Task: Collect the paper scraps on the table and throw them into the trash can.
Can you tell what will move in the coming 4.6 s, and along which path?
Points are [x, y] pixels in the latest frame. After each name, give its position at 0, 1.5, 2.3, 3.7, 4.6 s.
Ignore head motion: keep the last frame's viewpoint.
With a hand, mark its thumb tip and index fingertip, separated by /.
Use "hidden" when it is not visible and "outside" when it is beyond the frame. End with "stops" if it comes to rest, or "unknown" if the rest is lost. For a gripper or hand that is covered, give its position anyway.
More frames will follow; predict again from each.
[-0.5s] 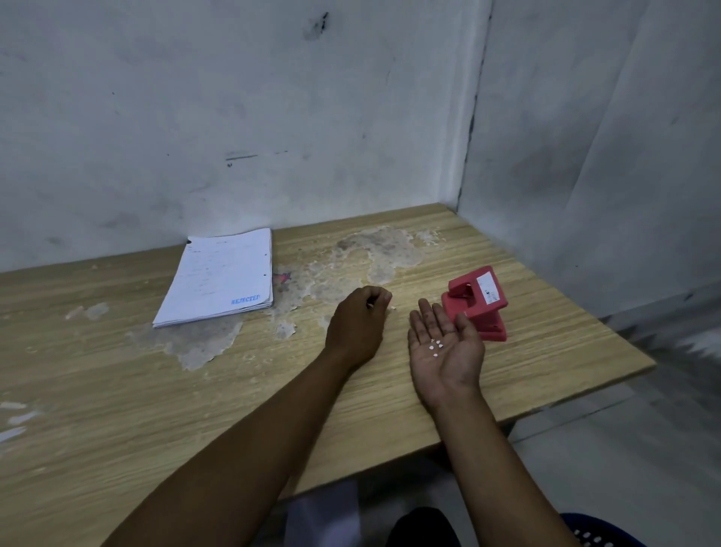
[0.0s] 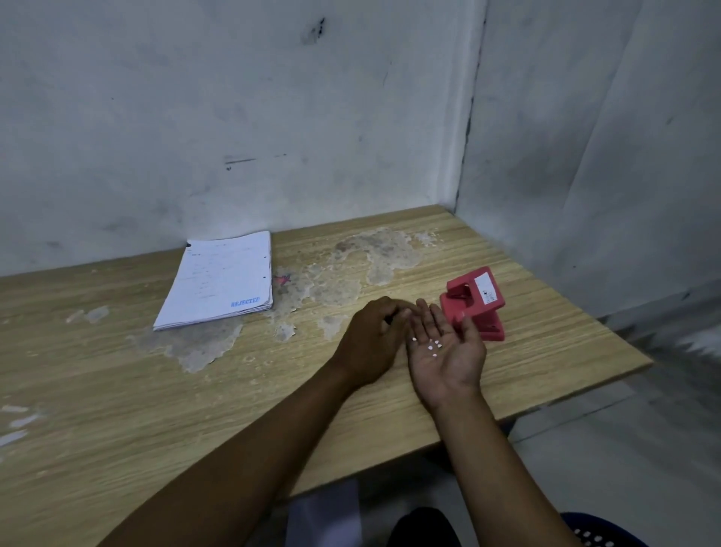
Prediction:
small white paper scraps: [434, 346] [435, 354] [446, 347] [672, 495] hidden
left hand: [405, 310]/[418, 312] [442, 336]/[436, 341] [373, 300]/[376, 317] [600, 405]/[598, 362] [606, 387]/[617, 369]
right hand: [457, 314]/[425, 305] [465, 309]/[425, 304] [467, 310]/[431, 304] outside/[649, 428] outside

